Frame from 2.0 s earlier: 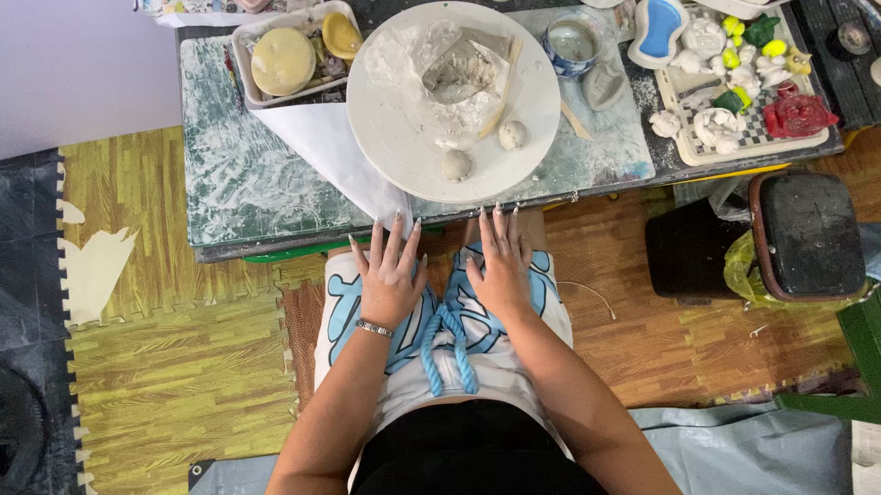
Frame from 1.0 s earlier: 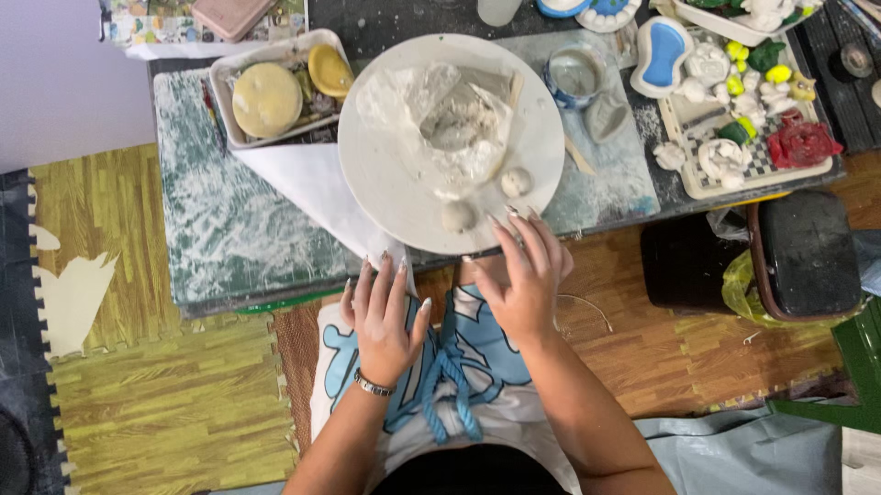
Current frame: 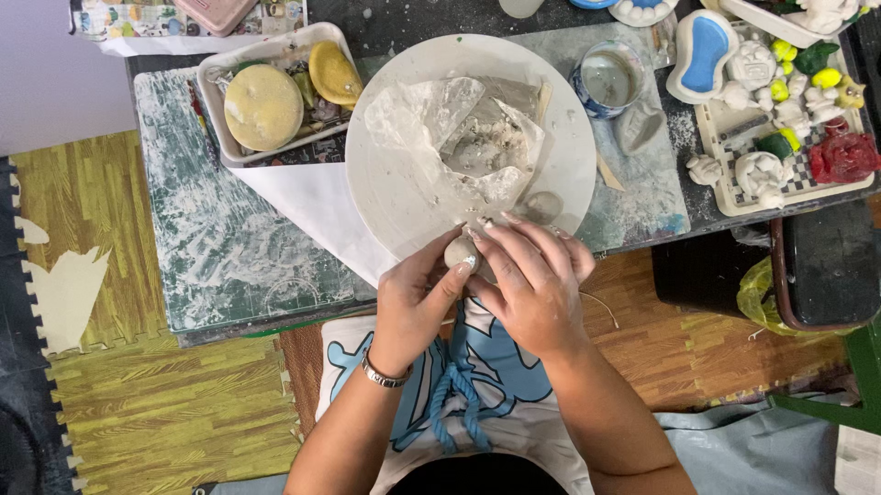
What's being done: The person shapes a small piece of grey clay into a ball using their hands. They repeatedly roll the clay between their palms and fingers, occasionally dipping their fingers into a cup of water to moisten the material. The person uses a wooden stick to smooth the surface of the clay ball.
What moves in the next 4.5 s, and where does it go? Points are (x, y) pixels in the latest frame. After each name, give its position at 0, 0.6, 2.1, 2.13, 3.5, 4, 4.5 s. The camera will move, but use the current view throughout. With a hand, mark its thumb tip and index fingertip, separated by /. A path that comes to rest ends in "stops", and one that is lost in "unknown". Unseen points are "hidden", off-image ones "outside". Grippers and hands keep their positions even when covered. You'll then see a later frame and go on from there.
grey clay ball figure with small bumps: (463, 254) (478, 264) (469, 296) (470, 297) (444, 247) stops
left hand: (467, 268)/(456, 235) (476, 279)/(475, 232) (444, 289)/(482, 269) (443, 292)/(478, 269) (458, 266)/(411, 210) (438, 250)/(398, 202) (433, 252)/(401, 203)
right hand: (466, 281)/(484, 239) (500, 260)/(487, 237) (449, 333)/(455, 258) (449, 335)/(458, 256) (556, 152)/(579, 124) (516, 163)/(503, 152) (511, 144)/(509, 145)

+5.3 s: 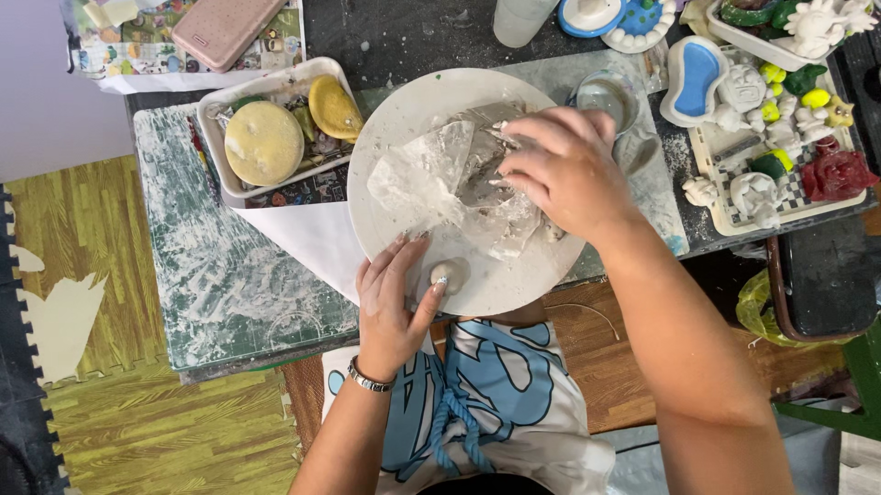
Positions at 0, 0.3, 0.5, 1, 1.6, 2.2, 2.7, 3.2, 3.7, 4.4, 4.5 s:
clear plastic bag of clay: (461, 179) (459, 176) (459, 176) (462, 174) (461, 175) (459, 176) (458, 178) (466, 180) (486, 182) stops
left hand: (442, 284)/(420, 243) (441, 285)/(419, 243) (442, 285)/(420, 242) (443, 286)/(423, 243) (444, 289)/(423, 245) (445, 291)/(423, 249) (445, 292)/(421, 249) (415, 253)/(389, 216) (462, 212)/(434, 149) (455, 211)/(442, 155) (456, 213)/(443, 157)
right hand: (504, 181)/(509, 173) (505, 187)/(509, 175) (516, 179)/(511, 166) (513, 170)/(515, 145) (509, 175)/(522, 149) (522, 192)/(511, 180) (524, 185)/(521, 164) (560, 200)/(551, 169) (561, 204)/(553, 177) (611, 168)/(572, 146) (607, 158)/(570, 131)

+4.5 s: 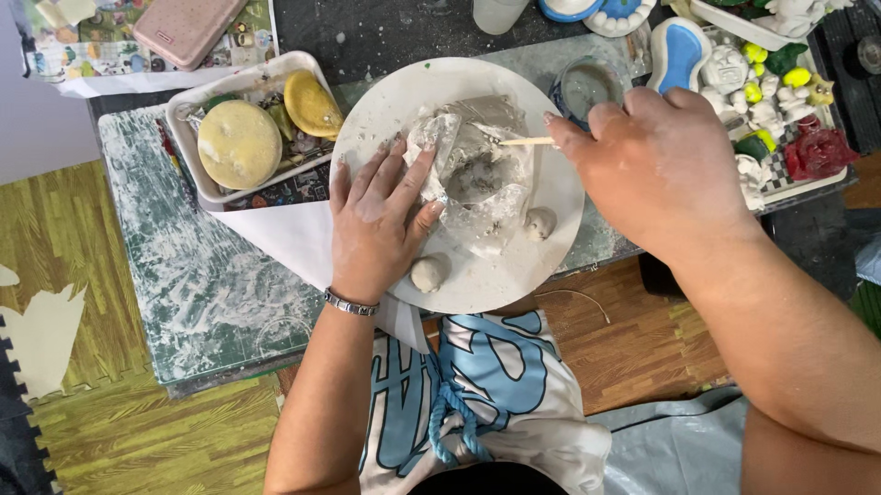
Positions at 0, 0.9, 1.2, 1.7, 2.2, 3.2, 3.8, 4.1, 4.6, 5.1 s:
wooden sculpting stick: (529, 142) (509, 150) (509, 155) (513, 162) (511, 182) hidden hidden hidden (572, 212) (572, 212)
small piece of grey clay: hidden hidden hidden hidden hidden hidden hidden (493, 174) (476, 238) (477, 223)
clear plastic bag of clay: (472, 173) (469, 172) (469, 175) (475, 183) (474, 180) (469, 173) (464, 172) (449, 168) stops
left hand: (444, 206)/(428, 148) (446, 208)/(428, 149) (447, 208)/(427, 149) (447, 212)/(428, 152) (451, 213)/(430, 152) (450, 212)/(421, 148) (451, 216)/(420, 150) (436, 215)/(422, 172) (476, 254)/(469, 218) (386, 204)/(404, 215)
right hand: (599, 145)/(559, 118) (583, 167)/(583, 168) (566, 175)/(583, 182) (566, 185)/(565, 185) (546, 192)/(544, 179) (511, 171)/(510, 162) (491, 185)/(490, 175) (505, 178)/(510, 167) (487, 242)/(477, 233) (489, 190)/(493, 178)

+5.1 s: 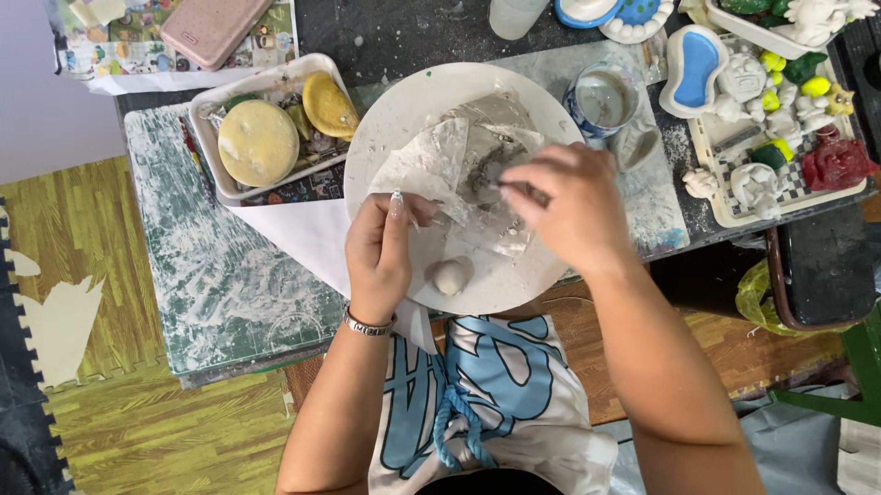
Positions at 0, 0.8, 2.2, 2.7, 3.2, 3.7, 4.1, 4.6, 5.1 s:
small piece of grey clay: (487, 222) (488, 200) (457, 200) (459, 213) (462, 217) hidden hidden hidden hidden
left hand: (399, 202)/(416, 214) (439, 225)/(436, 217) (452, 193)/(464, 197) (457, 210)/(470, 216) (440, 228)/(478, 210) (403, 231)/(427, 218) (395, 229)/(418, 214) (405, 231)/(424, 214) (401, 240)/(422, 224)
right hand: (499, 192)/(503, 180) (503, 210)/(506, 193) (461, 213)/(463, 182) (465, 215)/(467, 203) (500, 192)/(476, 193) outside outside outside outside

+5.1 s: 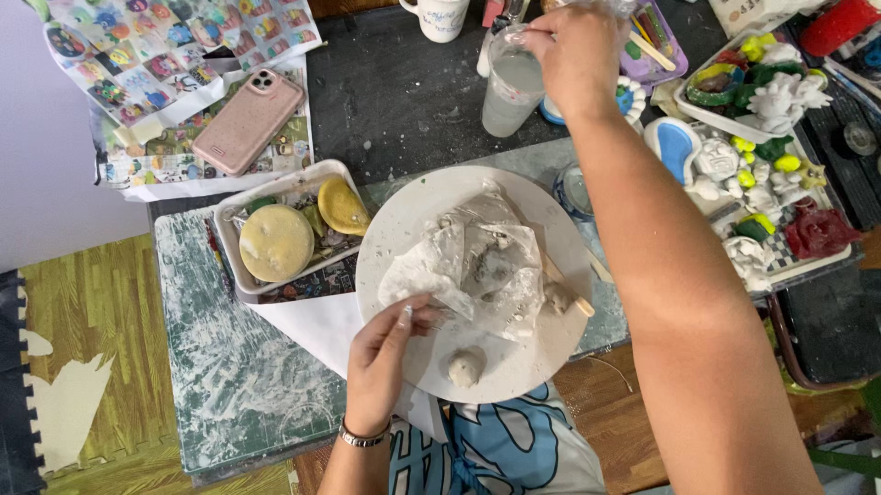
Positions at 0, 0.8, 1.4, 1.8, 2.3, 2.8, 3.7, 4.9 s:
small piece of grey clay: hidden (462, 320) (474, 381) (479, 389) (471, 404) (461, 394) (469, 404) hidden
left hand: (405, 319)/(424, 301) (404, 364)/(431, 307) (467, 377)/(483, 374) (474, 380)/(477, 371) (462, 387)/(470, 381) (460, 381)/(464, 377) (462, 387)/(466, 387) outside/(440, 471)
right hand: (516, 40)/(532, 35) (477, 307)/(482, 302) (468, 393)/(459, 364) (476, 396)/(459, 371) (456, 405)/(446, 378) (464, 405)/(456, 369) (466, 415)/(471, 385) outside

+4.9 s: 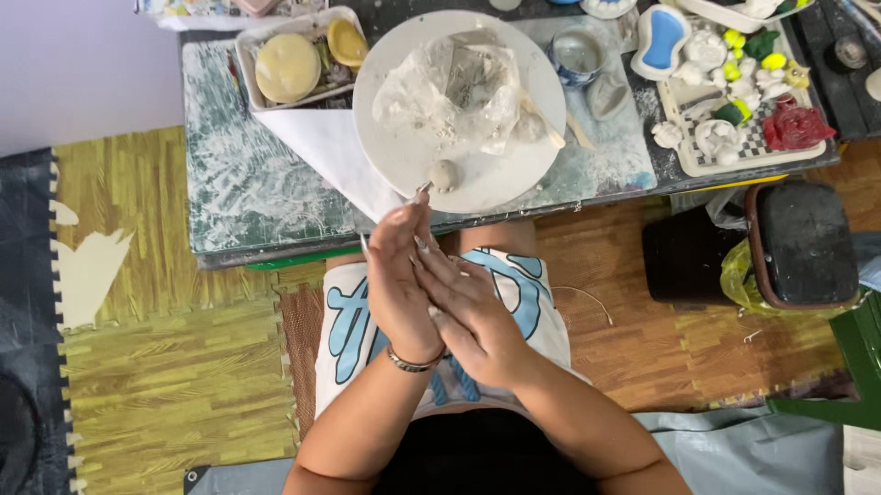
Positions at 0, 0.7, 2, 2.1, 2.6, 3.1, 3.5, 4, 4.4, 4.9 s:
small piece of grey clay: hidden hidden hidden hidden hidden hidden (458, 299) (490, 289) (455, 303) (459, 305)
left hand: (361, 247)/(407, 206) (362, 264)/(418, 201) (495, 295)/(503, 242) (501, 296)/(509, 248) (434, 272)/(465, 294) (438, 289)/(454, 314) (452, 289)/(464, 301) (452, 286)/(475, 285) (447, 300)/(470, 306) (454, 311)/(473, 301)
right hand: (430, 313)/(416, 263) (421, 340)/(429, 242) (555, 255)/(615, 179) (587, 236)/(632, 180) (532, 243)/(505, 224) (441, 319)/(433, 274) (469, 306)/(453, 268) (500, 290)/(489, 252) (456, 316)/(456, 269) (463, 320)/(463, 298)

